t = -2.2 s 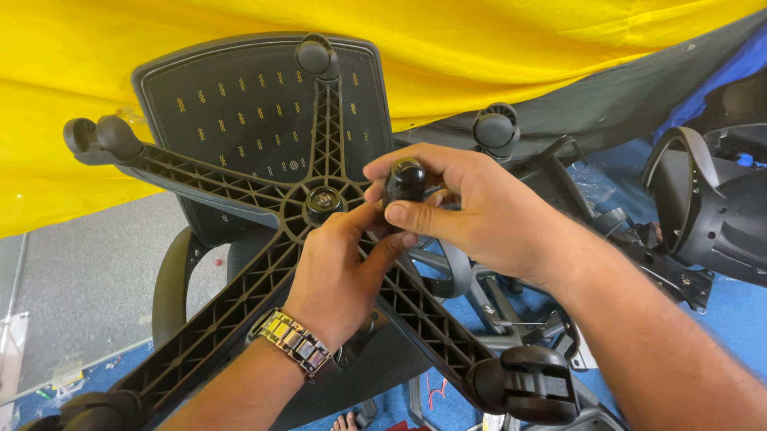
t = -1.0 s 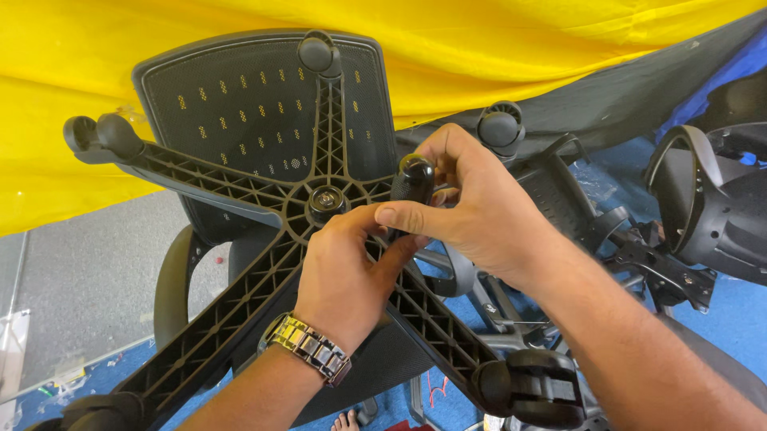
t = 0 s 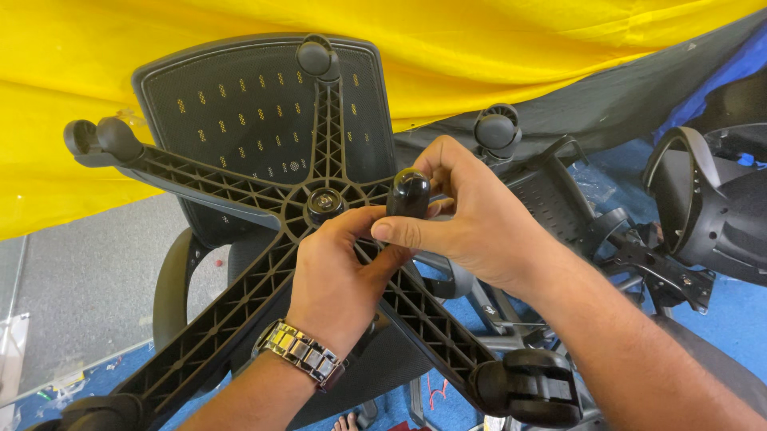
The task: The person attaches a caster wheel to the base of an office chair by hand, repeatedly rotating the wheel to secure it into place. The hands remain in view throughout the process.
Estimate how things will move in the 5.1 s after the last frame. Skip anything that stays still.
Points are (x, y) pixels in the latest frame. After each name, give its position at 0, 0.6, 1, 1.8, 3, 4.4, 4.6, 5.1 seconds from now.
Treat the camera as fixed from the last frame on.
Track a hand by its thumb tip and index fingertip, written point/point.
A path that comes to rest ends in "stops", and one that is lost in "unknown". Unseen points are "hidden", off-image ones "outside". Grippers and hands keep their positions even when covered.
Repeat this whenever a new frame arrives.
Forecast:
black-handled screwdriver: (406, 202) (413, 204) (418, 198) (395, 191) (400, 194) (413, 183) (408, 184) (404, 188)
left hand: (408, 246)/(398, 218) (418, 244)/(405, 216) (425, 239)/(404, 200) (409, 214)/(396, 168) (411, 227)/(390, 176) (414, 217)/(400, 173) (399, 215)/(389, 168) (407, 226)/(380, 168)
right hand: (380, 227)/(405, 182) (386, 230)/(395, 181) (386, 218)/(410, 176) (403, 204)/(396, 168) (381, 210)/(407, 172) (402, 200)/(417, 162) (400, 203)/(399, 165) (391, 216)/(390, 160)

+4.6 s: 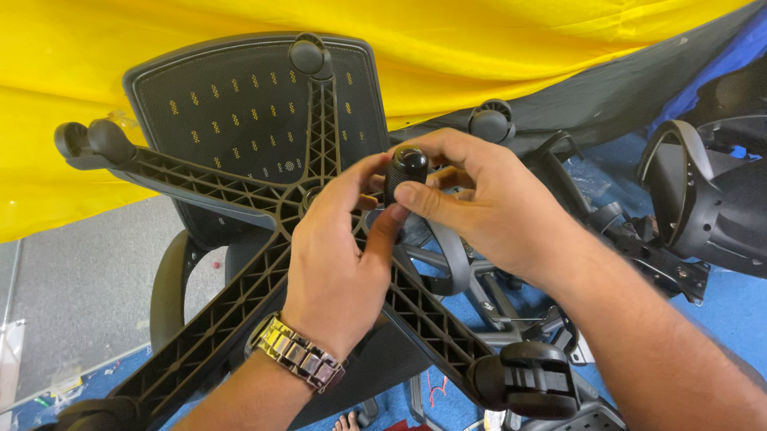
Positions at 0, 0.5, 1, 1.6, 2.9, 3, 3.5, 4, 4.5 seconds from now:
black-handled screwdriver: (405, 178) (402, 182) (413, 191) (401, 194) (407, 184) (413, 186) (407, 186) stops
left hand: (397, 209)/(386, 163) (405, 221)/(377, 163) (418, 235)/(384, 203) (412, 230)/(394, 197) (421, 226)/(404, 183) (424, 238)/(396, 197) (423, 233)/(395, 186) (426, 231)/(404, 194) (425, 224)/(402, 187)
right hand: (398, 197)/(396, 160) (389, 210)/(387, 154) (387, 213)/(414, 174) (391, 221)/(392, 162) (387, 210)/(391, 170) (380, 204)/(409, 177) (397, 210)/(402, 173) (396, 214)/(402, 176) (406, 205)/(403, 172)

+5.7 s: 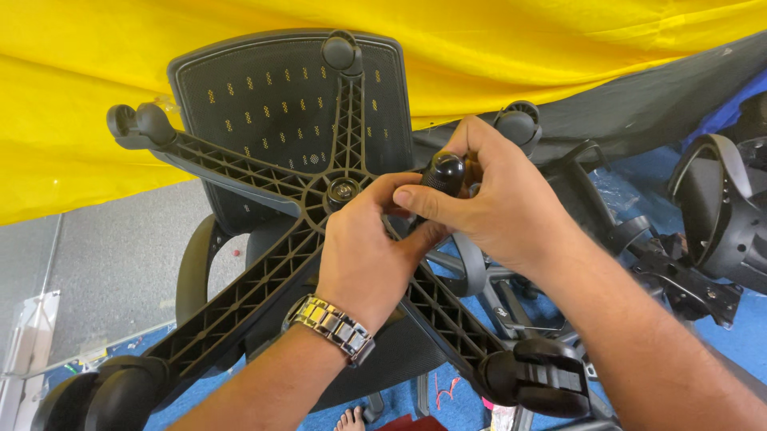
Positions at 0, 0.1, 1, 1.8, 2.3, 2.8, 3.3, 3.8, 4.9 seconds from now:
left hand: (449, 225)/(420, 182) (447, 223)/(424, 184) (453, 223)/(431, 196) (449, 217)/(429, 184) (446, 218)/(426, 187) (442, 220)/(423, 180) (436, 218)/(416, 178) (433, 221)/(422, 181) (444, 225)/(421, 189)
right hand: (404, 194)/(441, 170) (403, 196)/(438, 169) (417, 195)/(450, 176) (424, 194)/(424, 162) (421, 198)/(423, 165) (415, 206)/(418, 169) (414, 210)/(427, 172) (420, 212)/(430, 174) (400, 210)/(433, 174)

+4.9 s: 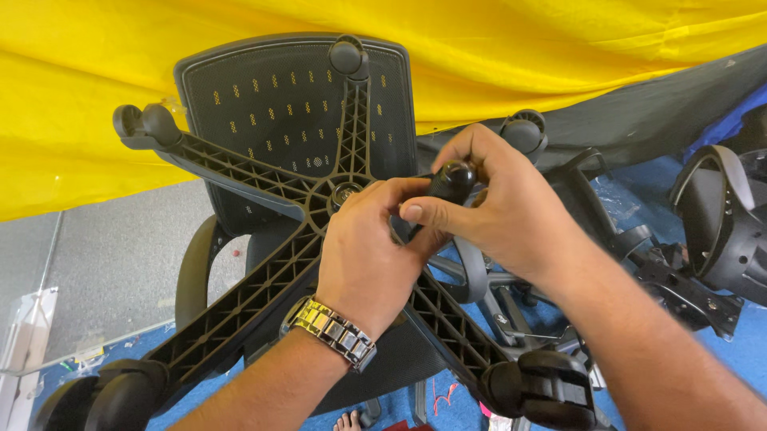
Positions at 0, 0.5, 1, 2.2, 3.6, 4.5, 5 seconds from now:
left hand: (448, 226)/(426, 190) (441, 220)/(426, 181) (441, 216)/(423, 177) (446, 221)/(434, 176) stops
right hand: (405, 211)/(439, 175) (416, 216)/(437, 170) (420, 209)/(429, 157) (416, 207)/(441, 180) (421, 210)/(470, 187) (422, 209)/(461, 186) (425, 213)/(454, 188)

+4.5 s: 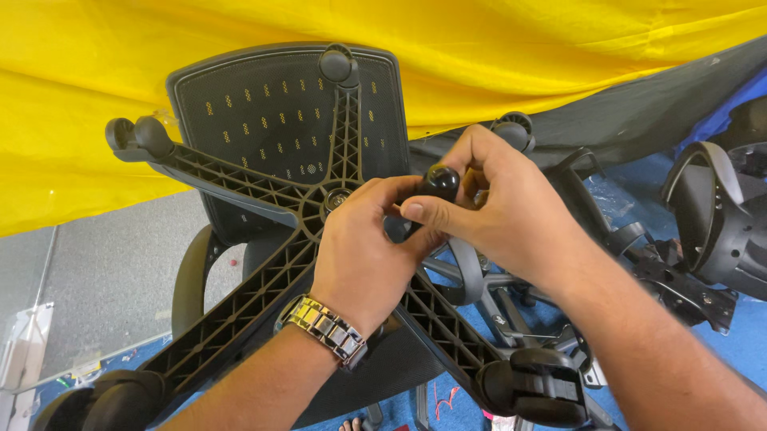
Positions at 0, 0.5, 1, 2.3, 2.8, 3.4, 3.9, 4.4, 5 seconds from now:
left hand: (450, 227)/(423, 185) (448, 222)/(423, 182) (444, 231)/(419, 181) (441, 231)/(427, 187) (443, 226)/(427, 185) (436, 223)/(412, 183) (435, 216)/(410, 181) stops
right hand: (413, 211)/(451, 188) (416, 215)/(444, 190) (412, 212)/(456, 186) (419, 215)/(469, 192) (409, 208)/(444, 183) (411, 211)/(415, 165) (415, 202)/(413, 164) (406, 207)/(435, 174) (402, 192)/(433, 165)

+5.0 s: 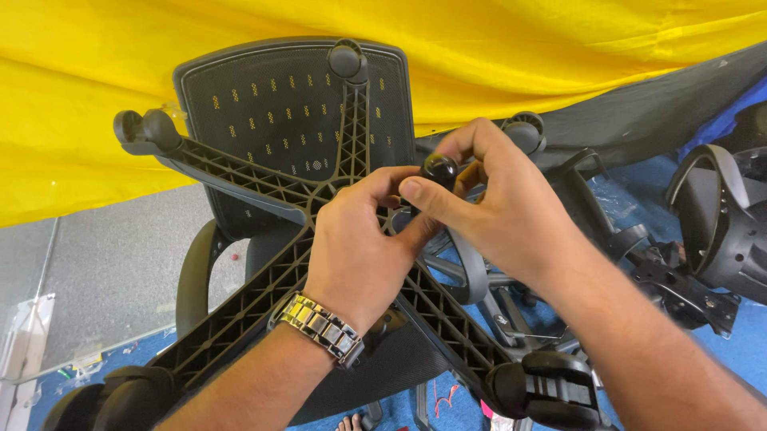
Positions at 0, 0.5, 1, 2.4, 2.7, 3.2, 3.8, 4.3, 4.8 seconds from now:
black-handled screwdriver: (434, 178) (416, 179) (416, 181) (419, 183) (424, 186) (424, 185) (425, 177) (426, 180) (415, 183)
left hand: (441, 216)/(421, 181) (438, 207)/(413, 172) (434, 210)/(414, 169) (427, 221)/(416, 192) (431, 220)/(419, 185) (429, 218)/(418, 181) (433, 214)/(419, 169) (429, 223)/(412, 187) (426, 220)/(407, 189)
right hand: (407, 190)/(439, 164) (429, 179)/(424, 141) (423, 198)/(418, 156) (417, 208)/(419, 162) (407, 212)/(418, 164) (411, 213)/(416, 166) (414, 197)/(413, 165) (406, 199)/(432, 171) (393, 206)/(418, 162)

